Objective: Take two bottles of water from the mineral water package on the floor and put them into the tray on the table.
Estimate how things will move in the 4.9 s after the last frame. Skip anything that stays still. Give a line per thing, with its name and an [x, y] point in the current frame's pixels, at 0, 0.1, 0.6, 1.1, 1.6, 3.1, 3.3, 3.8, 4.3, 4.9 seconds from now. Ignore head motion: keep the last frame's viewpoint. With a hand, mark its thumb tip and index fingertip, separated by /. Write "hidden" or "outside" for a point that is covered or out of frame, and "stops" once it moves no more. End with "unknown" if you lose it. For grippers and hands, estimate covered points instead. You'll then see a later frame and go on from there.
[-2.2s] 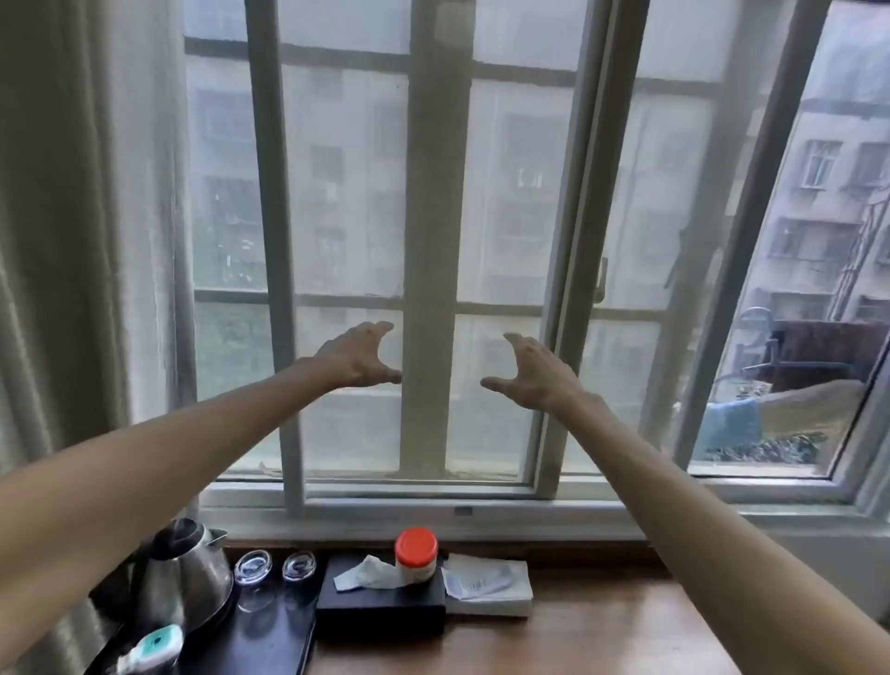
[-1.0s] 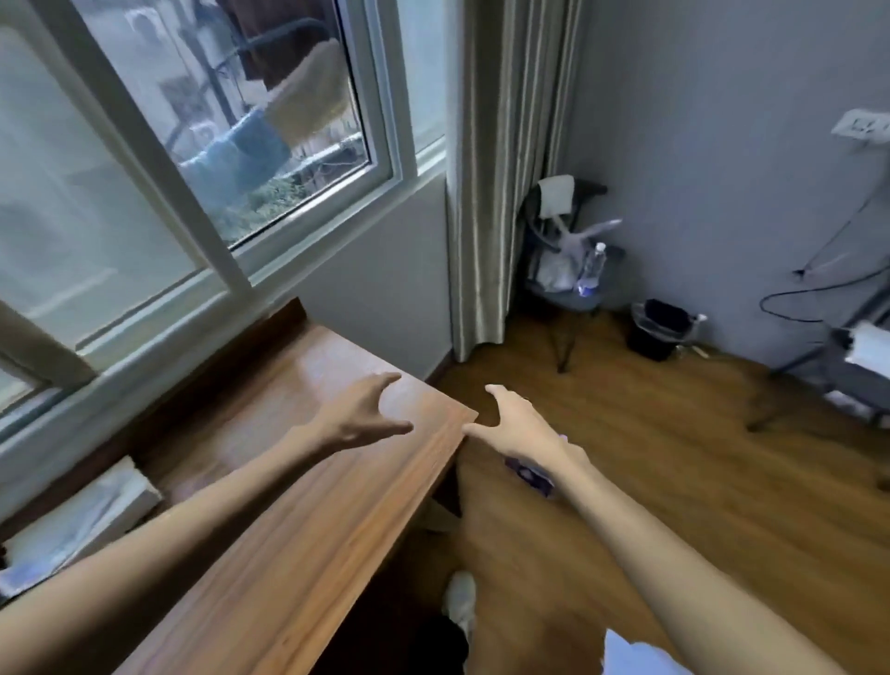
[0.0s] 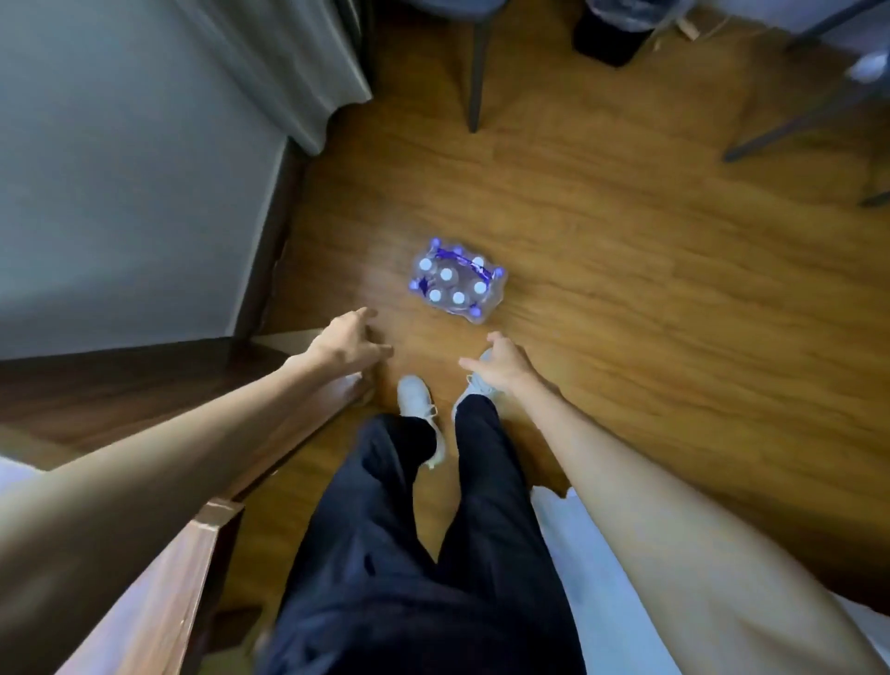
clear water bottle with white cap: [437, 296] [437, 296] [437, 296] [440, 299] [432, 304] outside outside outside outside outside
clear water bottle with white cap: [458, 299] [458, 299] [458, 299] [457, 301] [454, 306] outside outside outside outside outside
left hand: [395, 350]/[373, 314] [414, 331]/[396, 301] [436, 304]/[429, 286] [440, 303]/[436, 285] [436, 310]/[423, 291] outside outside outside outside outside
right hand: [460, 357]/[491, 334] [465, 342]/[492, 323] [449, 301]/[464, 293] [452, 304]/[466, 288] [443, 311]/[466, 304] outside outside outside outside outside

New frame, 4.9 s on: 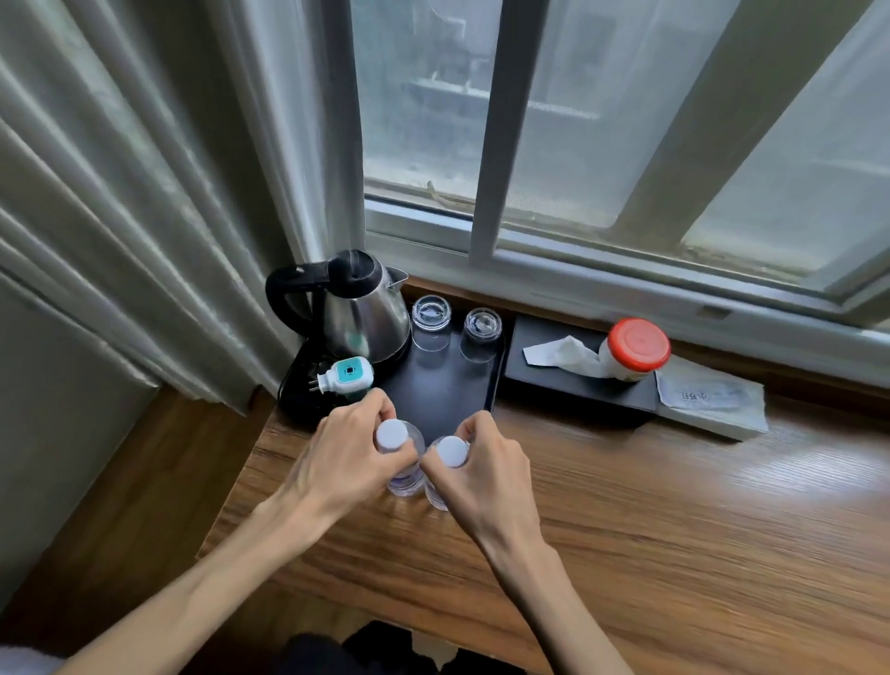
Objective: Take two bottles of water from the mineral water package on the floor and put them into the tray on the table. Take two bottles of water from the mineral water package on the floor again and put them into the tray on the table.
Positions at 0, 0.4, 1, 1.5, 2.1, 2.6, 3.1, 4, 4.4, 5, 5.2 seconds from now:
left hand: [409, 445]/[386, 430] [415, 452]/[382, 431] [778, 671]/[748, 567] outside outside outside outside outside outside outside outside
right hand: [427, 448]/[461, 446] [429, 467]/[462, 443] outside/[862, 668] outside outside outside outside outside outside outside outside

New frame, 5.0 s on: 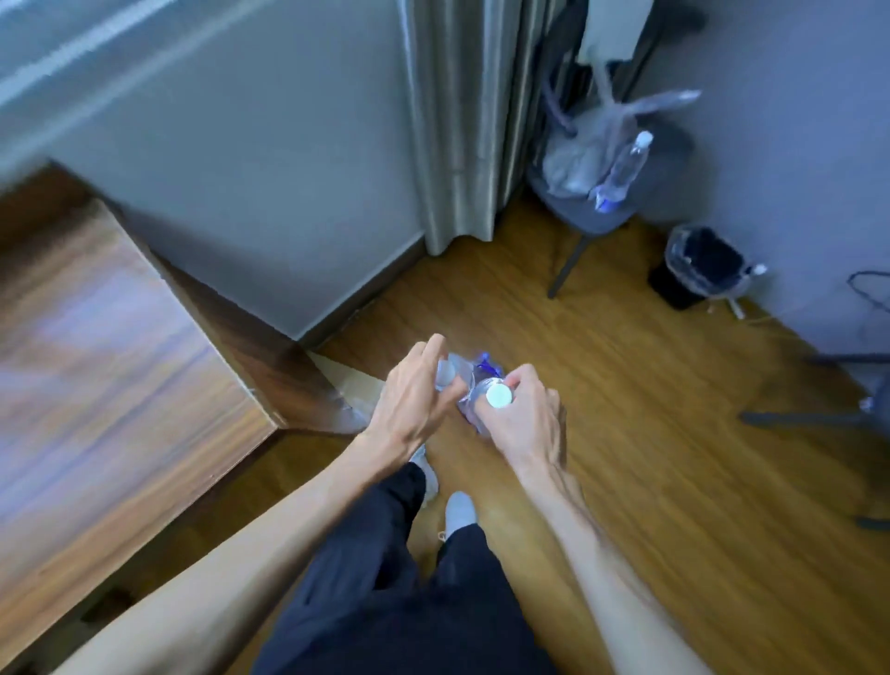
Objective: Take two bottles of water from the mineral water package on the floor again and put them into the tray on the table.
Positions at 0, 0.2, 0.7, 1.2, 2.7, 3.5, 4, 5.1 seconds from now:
clear water bottle with white cap: [451, 374] [407, 430] outside outside outside outside hidden outside
clear water bottle with white cap: [491, 401] [456, 455] outside outside hidden outside outside outside
left hand: [459, 379]/[444, 367] [414, 436]/[393, 428] outside outside outside outside outside outside
right hand: [485, 395]/[506, 389] [444, 446]/[468, 433] outside outside outside outside outside outside

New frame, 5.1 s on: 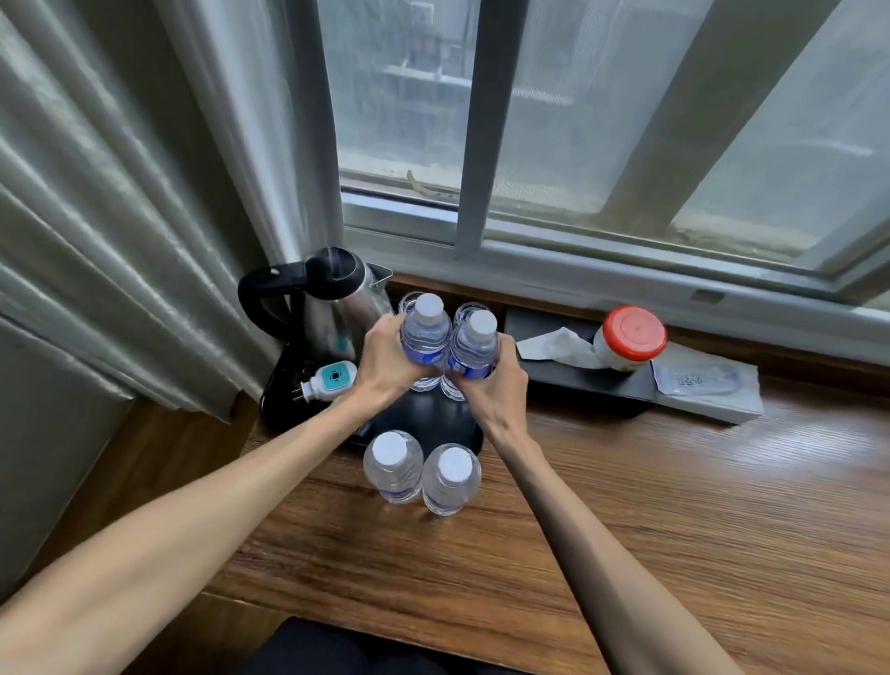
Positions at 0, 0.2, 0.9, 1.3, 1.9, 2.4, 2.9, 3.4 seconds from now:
clear water bottle with white cap: [394, 466] [394, 466] [394, 466] [394, 466] [396, 470] [413, 376] [415, 363] [411, 371]
clear water bottle with white cap: [451, 479] [451, 479] [451, 479] [451, 479] [458, 478] [470, 384] [464, 376] [462, 383]
left hand: [445, 365]/[424, 344] [447, 358]/[427, 321] [449, 355]/[423, 314] [333, 408]/[353, 362] [424, 500]/[407, 459] [443, 407]/[420, 380] [440, 395]/[403, 366] [439, 406]/[394, 343]
right hand: [444, 367]/[481, 343] [445, 362]/[484, 333] [450, 364]/[489, 319] [523, 458]/[515, 404] [424, 500]/[462, 450] [438, 407]/[479, 360] [432, 395]/[482, 366] [428, 410]/[490, 367]

